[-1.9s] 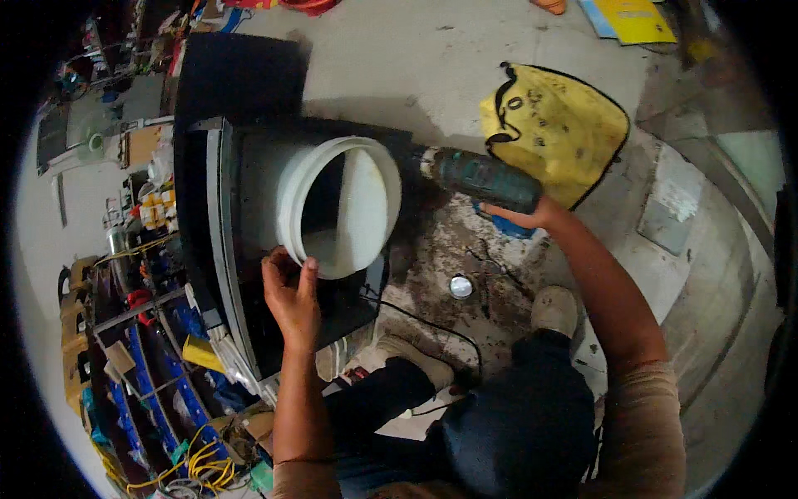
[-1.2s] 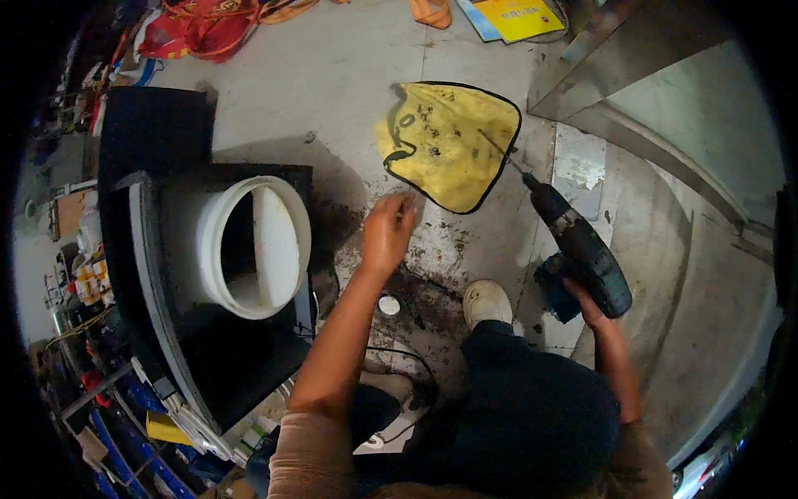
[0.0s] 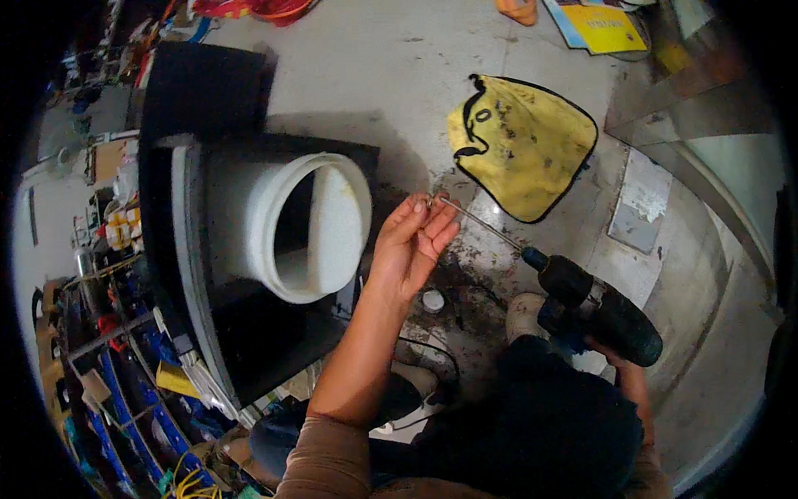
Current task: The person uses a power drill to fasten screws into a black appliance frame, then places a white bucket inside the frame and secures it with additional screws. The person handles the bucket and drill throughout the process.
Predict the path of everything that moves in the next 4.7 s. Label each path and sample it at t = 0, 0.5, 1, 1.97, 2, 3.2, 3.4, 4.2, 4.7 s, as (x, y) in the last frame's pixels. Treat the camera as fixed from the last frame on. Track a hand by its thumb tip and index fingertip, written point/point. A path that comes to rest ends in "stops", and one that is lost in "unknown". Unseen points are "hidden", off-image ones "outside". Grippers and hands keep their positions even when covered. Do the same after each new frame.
cordless power drill: (594, 308) (585, 318) (575, 316) (448, 221) (445, 217) (449, 195) (452, 178) (426, 177) (418, 177)
small metal screw: (433, 197) (377, 265) (367, 269) (254, 157) (254, 155) (240, 160) (245, 153) (243, 156) (233, 162)
left hand: (418, 205)/(427, 199) (366, 265)/(378, 259) (357, 263)/(367, 263) (231, 295)/(180, 253) (228, 296)/(180, 252) unknown
right hand: (581, 344)/(586, 311) (574, 356)/(578, 322) (571, 348)/(579, 313) (469, 242)/(464, 215) (465, 237)/(459, 211) (483, 228)/(477, 188) (472, 221)/(462, 181) (447, 177)/(439, 156) (441, 177)/(434, 151)

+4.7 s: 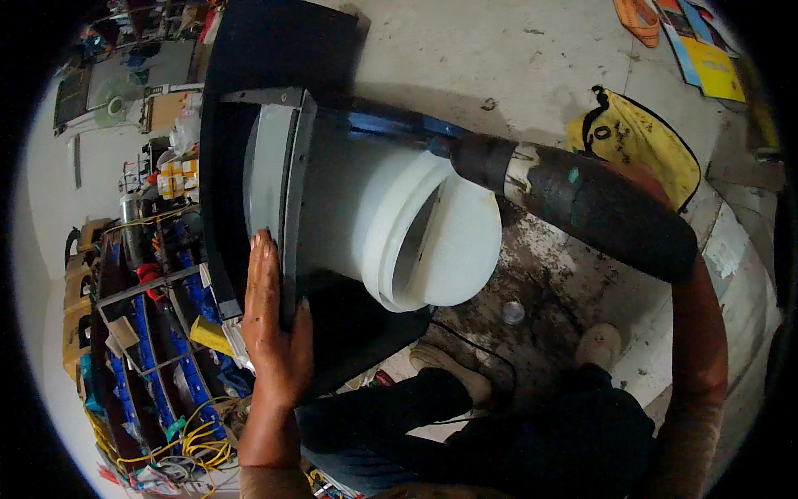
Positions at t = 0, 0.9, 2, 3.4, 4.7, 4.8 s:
cordless power drill: (571, 200) (695, 338) (666, 375) (521, 339) (504, 331) (506, 332)
left hand: (293, 305)/(275, 234) (609, 198)/(612, 188) (532, 292)/(546, 287) (312, 359)/(265, 318) (306, 343)/(262, 303) (307, 342)/(262, 301)
right hand: (598, 208)/(590, 174) (668, 368)/(685, 341) (643, 410)/(659, 381) (512, 374)/(512, 346) (505, 364)/(501, 346) (503, 366)/(499, 346)

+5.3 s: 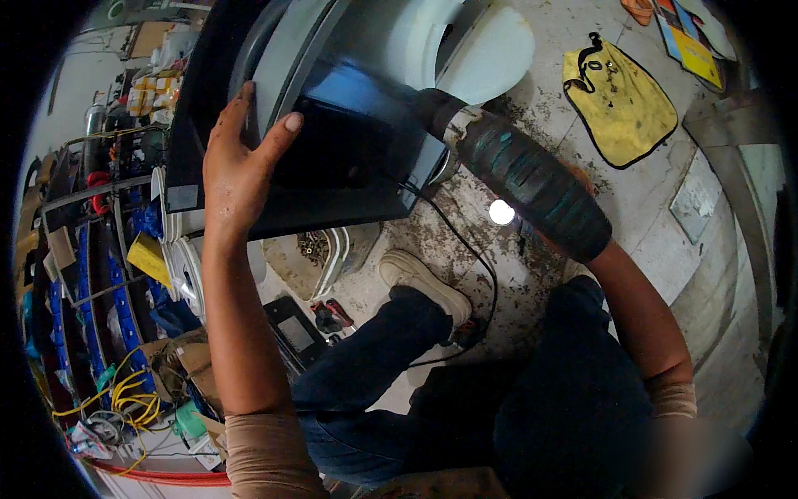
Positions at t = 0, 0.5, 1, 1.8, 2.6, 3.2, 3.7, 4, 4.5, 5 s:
cordless power drill: (516, 170) (588, 220) (699, 256) (688, 245) (650, 266) (599, 229) (553, 193) (547, 188) (547, 186) (530, 187)
small metal screw: hidden hidden hidden hidden (525, 148) (434, 139) (417, 105) (419, 102) (420, 100) (396, 95)
right hand: (513, 207)/(510, 167) (607, 256)/(606, 211) (678, 281)/(685, 266) (668, 267)/(675, 251) (659, 287)/(649, 265) (590, 260)/(587, 228) (541, 229)/(531, 236) (529, 219)/(520, 227) (527, 220)/(529, 202) (521, 220)/(515, 196)

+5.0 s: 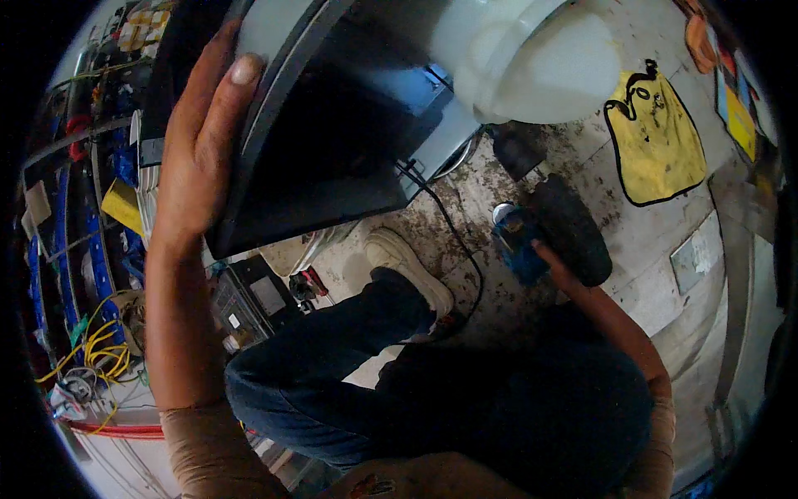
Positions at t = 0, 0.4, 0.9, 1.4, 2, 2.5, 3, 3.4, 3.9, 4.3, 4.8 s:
cordless power drill: (552, 212) (552, 209) (538, 211) (596, 253) (680, 322) (666, 311) (665, 310) (639, 324) (684, 339) (660, 376) (650, 368)
small metal screw: hidden hidden hidden hidden hidden hidden (662, 110) (650, 132) hidden hidden hidden
left hand: (233, 61)/(230, 22) (253, 62)/(238, 27) (253, 67)/(238, 30) (239, 63)/(223, 23) (636, 139)/(635, 131) (652, 140)/(656, 125) (661, 117)/(654, 125) (647, 123)/(646, 127) (614, 198)/(616, 185) (629, 240)/(640, 230) (663, 245)/(673, 238)
right hand: (534, 245)/(534, 216) (532, 244)/(533, 215) (542, 231)/(537, 204) (592, 277)/(592, 245) (656, 334)/(668, 319) (641, 327)/(654, 310) (639, 330)/(649, 314) (619, 347)/(628, 327) (657, 358)/(668, 337) (641, 382)/(644, 375) (633, 374)/(626, 365)

